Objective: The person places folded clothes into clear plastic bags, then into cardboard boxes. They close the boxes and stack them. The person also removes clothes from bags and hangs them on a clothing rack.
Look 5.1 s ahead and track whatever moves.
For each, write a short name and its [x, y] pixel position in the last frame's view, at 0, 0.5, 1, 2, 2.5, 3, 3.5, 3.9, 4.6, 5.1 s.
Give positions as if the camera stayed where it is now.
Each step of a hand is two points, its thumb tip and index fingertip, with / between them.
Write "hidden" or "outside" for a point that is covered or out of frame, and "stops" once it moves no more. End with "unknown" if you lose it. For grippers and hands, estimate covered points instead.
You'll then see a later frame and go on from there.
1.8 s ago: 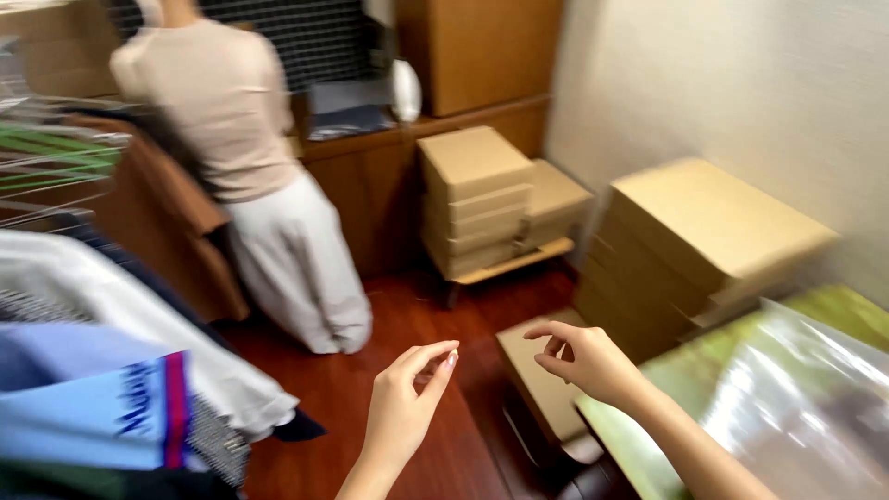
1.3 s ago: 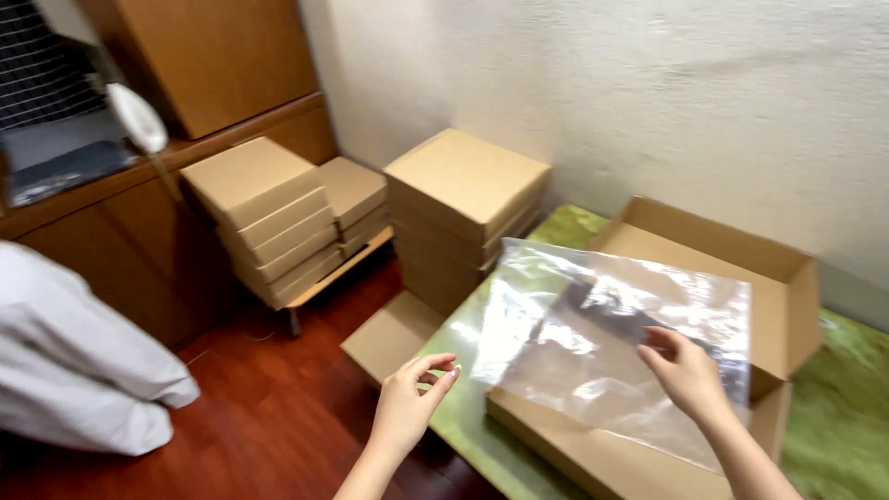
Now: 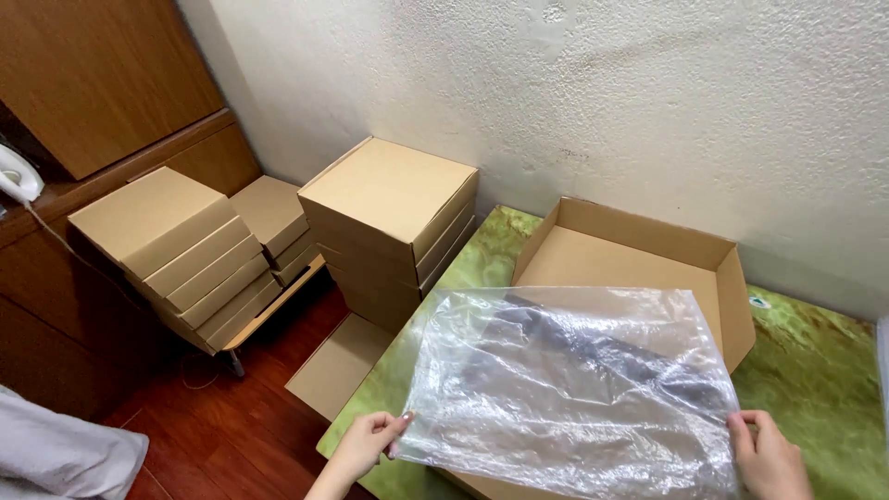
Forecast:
clear plastic zip bag: [569, 386] [570, 395] [565, 379] [556, 378] [538, 381] [511, 378] [461, 383] [475, 381] [497, 365] [559, 398]
left hand: [411, 415]/[400, 441] [444, 354]/[429, 353] [471, 326]/[467, 316] [448, 342]/[448, 357] [430, 297]/[417, 291] [384, 279]/[394, 280] [301, 304]/[315, 303] [335, 297]/[303, 277] [504, 245]/[501, 244] [612, 275]/[585, 217]
right hand: [733, 416]/[733, 427] [712, 390]/[721, 366] [535, 296]/[526, 286] [500, 278]/[493, 280] [519, 293]/[517, 301] [549, 299]/[550, 296] [602, 268]/[609, 265] [581, 237]/[578, 238] [581, 319]/[570, 319] [773, 395]/[751, 391]

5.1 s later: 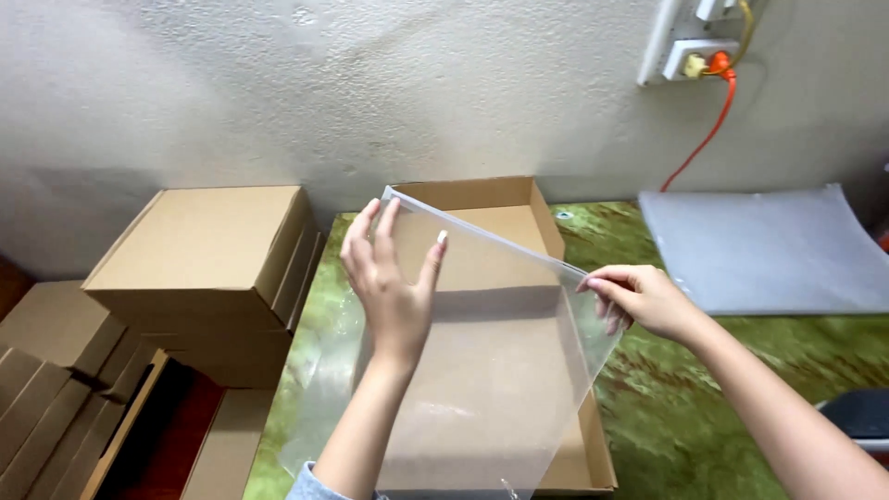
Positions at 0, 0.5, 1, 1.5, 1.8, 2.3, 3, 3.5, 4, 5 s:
clear plastic zip bag: [451, 368] [480, 359] [602, 305] [719, 273] [767, 283] [760, 271] [733, 271] [731, 271] [709, 251] [709, 251]
left hand: [440, 244]/[395, 202] [586, 429]/[595, 353] [569, 444]/[599, 371] [602, 396]/[630, 343] [627, 365]/[642, 320] [670, 297]/[649, 283] [655, 313]/[636, 281] [660, 319]/[642, 293] [628, 335]/[614, 316] [417, 436]/[408, 418]
right hand: [592, 284]/[580, 287] [628, 265]/[615, 278] [801, 244]/[778, 257] outside outside outside outside [888, 311]/outside [854, 271]/[849, 251] [638, 262]/[627, 262]

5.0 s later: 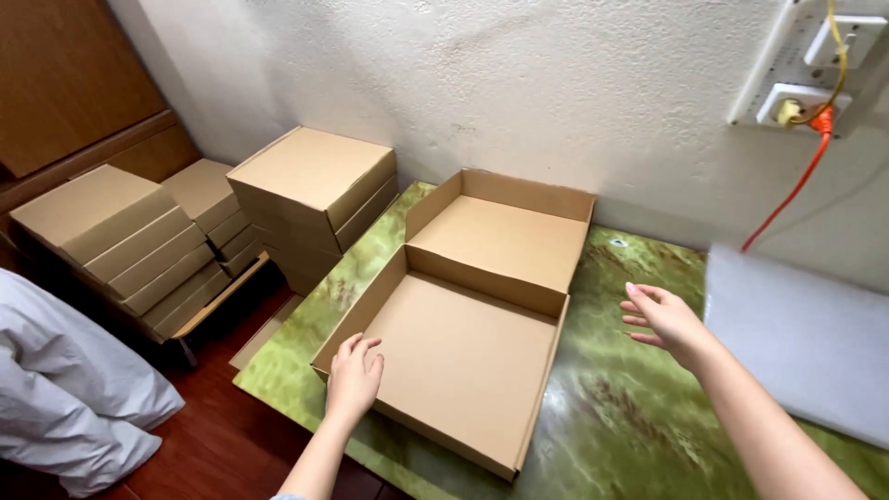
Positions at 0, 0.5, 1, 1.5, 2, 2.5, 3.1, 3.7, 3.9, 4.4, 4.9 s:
brown cardboard mailer box: [475, 306] [478, 289] [477, 294] [475, 286] [468, 280] [450, 269] [422, 239] [428, 248] [435, 254] [448, 277] [454, 279]
left hand: [377, 357]/[380, 344] [365, 319]/[352, 292] [360, 299]/[353, 316] [346, 221]/[364, 228] [323, 186]/[365, 188] [303, 152]/[357, 153] [268, 144]/[326, 147] [275, 189]/[323, 173] [297, 214]/[327, 197] [304, 269]/[345, 267] [316, 280]/[344, 286]
right hand: [629, 286]/[631, 290] [591, 243]/[592, 270] [563, 255]/[583, 245] [576, 304]/[585, 258] [567, 333]/[578, 279] [598, 228]/[613, 197] [580, 196]/[589, 184] [555, 253]/[572, 221] [543, 267]/[565, 242] [569, 323]/[555, 321] [572, 317]/[558, 323]

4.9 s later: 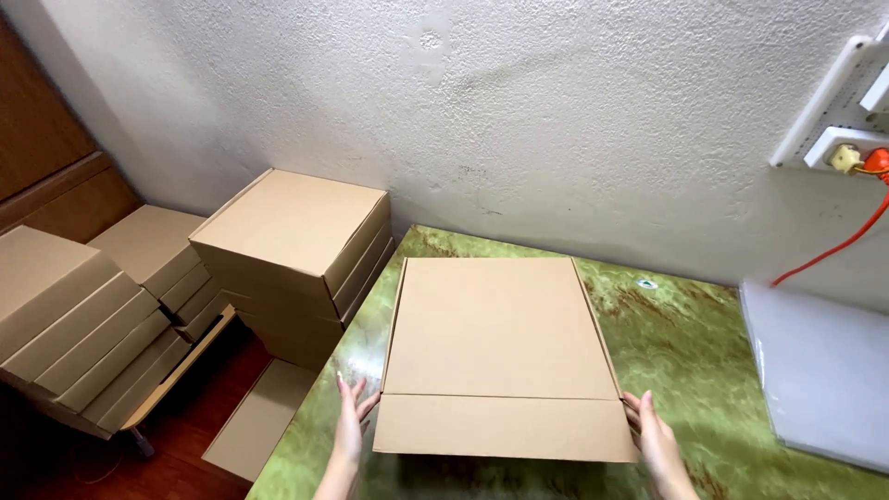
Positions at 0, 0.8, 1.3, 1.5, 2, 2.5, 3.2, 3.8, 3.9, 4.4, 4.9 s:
brown cardboard mailer box: [497, 354] [523, 317] [518, 304] [516, 297] [515, 294] [515, 294] [518, 303] stops
left hand: [338, 382]/[365, 376] [334, 302]/[357, 272] [333, 254]/[355, 231] [347, 240]/[363, 222] [386, 233]/[361, 192] [373, 225]/[365, 203] [396, 152]/[410, 131] [485, 227]/[452, 208] [493, 230]/[460, 211] [510, 229]/[488, 214] [423, 233]/[405, 243]
right hand: [648, 394]/[621, 395] [722, 282]/[715, 279] [724, 237]/[664, 234] [715, 233]/[661, 222] [720, 201]/[679, 185] [699, 198]/[673, 177] [678, 146]/[652, 141] [544, 222]/[564, 204] [537, 236]/[556, 214] [518, 243]/[518, 216] [583, 218]/[604, 234]

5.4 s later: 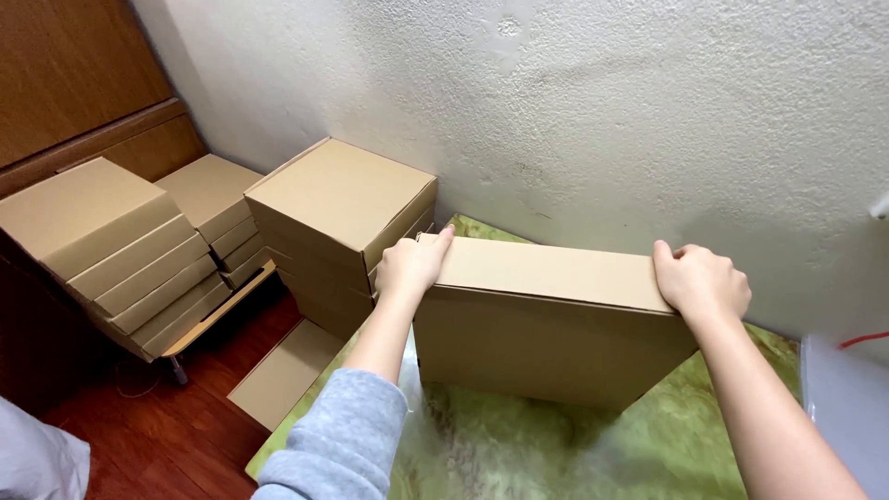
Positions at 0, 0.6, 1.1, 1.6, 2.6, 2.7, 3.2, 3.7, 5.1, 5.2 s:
brown cardboard mailer box: [549, 317] [393, 245] [280, 208] [298, 183] [324, 165] [326, 166] [330, 165] stops
brown cardboard mailer box with scuffed lid: [288, 375] [288, 375] [288, 375] [288, 375] [288, 375] [288, 375] [288, 375] [288, 375] [315, 406] [304, 408]
left hand: [447, 226]/[417, 253] [276, 179]/[285, 206] [181, 183]/[197, 190] [230, 187]/[227, 179] [261, 163]/[266, 155] [263, 164]/[267, 155] [258, 162]/[263, 174] [247, 231]/[251, 244] [230, 396]/[227, 411] [215, 393]/[214, 412]
right hand: [666, 247]/[671, 268] [541, 196]/[557, 218] [411, 177]/[421, 200] [390, 214]/[402, 211] [393, 224]/[413, 222] [396, 225]/[416, 222] [382, 221]/[415, 249] [331, 269]/[360, 292] [339, 456]/[338, 483] [332, 451]/[334, 478]

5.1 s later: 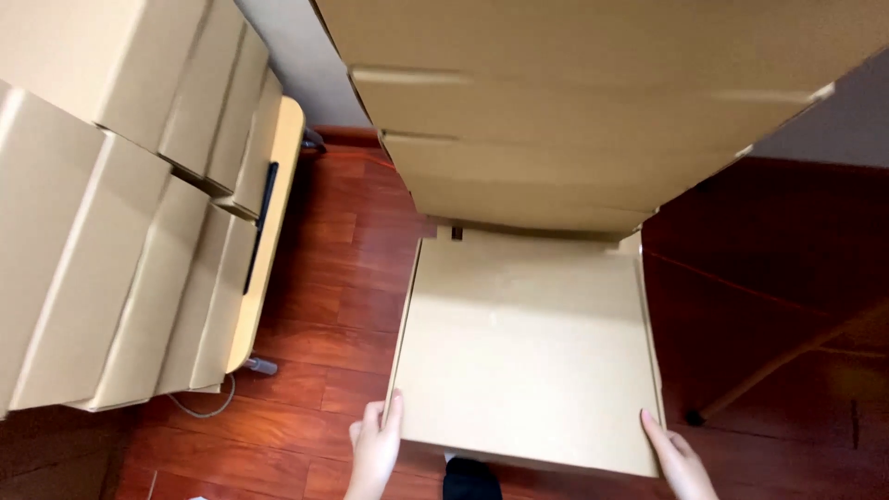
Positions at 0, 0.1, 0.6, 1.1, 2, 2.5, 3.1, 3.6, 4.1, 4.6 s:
brown cardboard mailer box with scuffed lid: [528, 347] [522, 362] [484, 402] [516, 412] outside outside outside outside outside outside
left hand: [395, 396]/[397, 410] [374, 406]/[384, 425] [295, 471]/[316, 485] outside outside outside outside outside outside outside
right hand: [644, 414]/[643, 438] [643, 418]/[646, 441] [664, 470]/[658, 488] outside outside outside outside outside outside outside

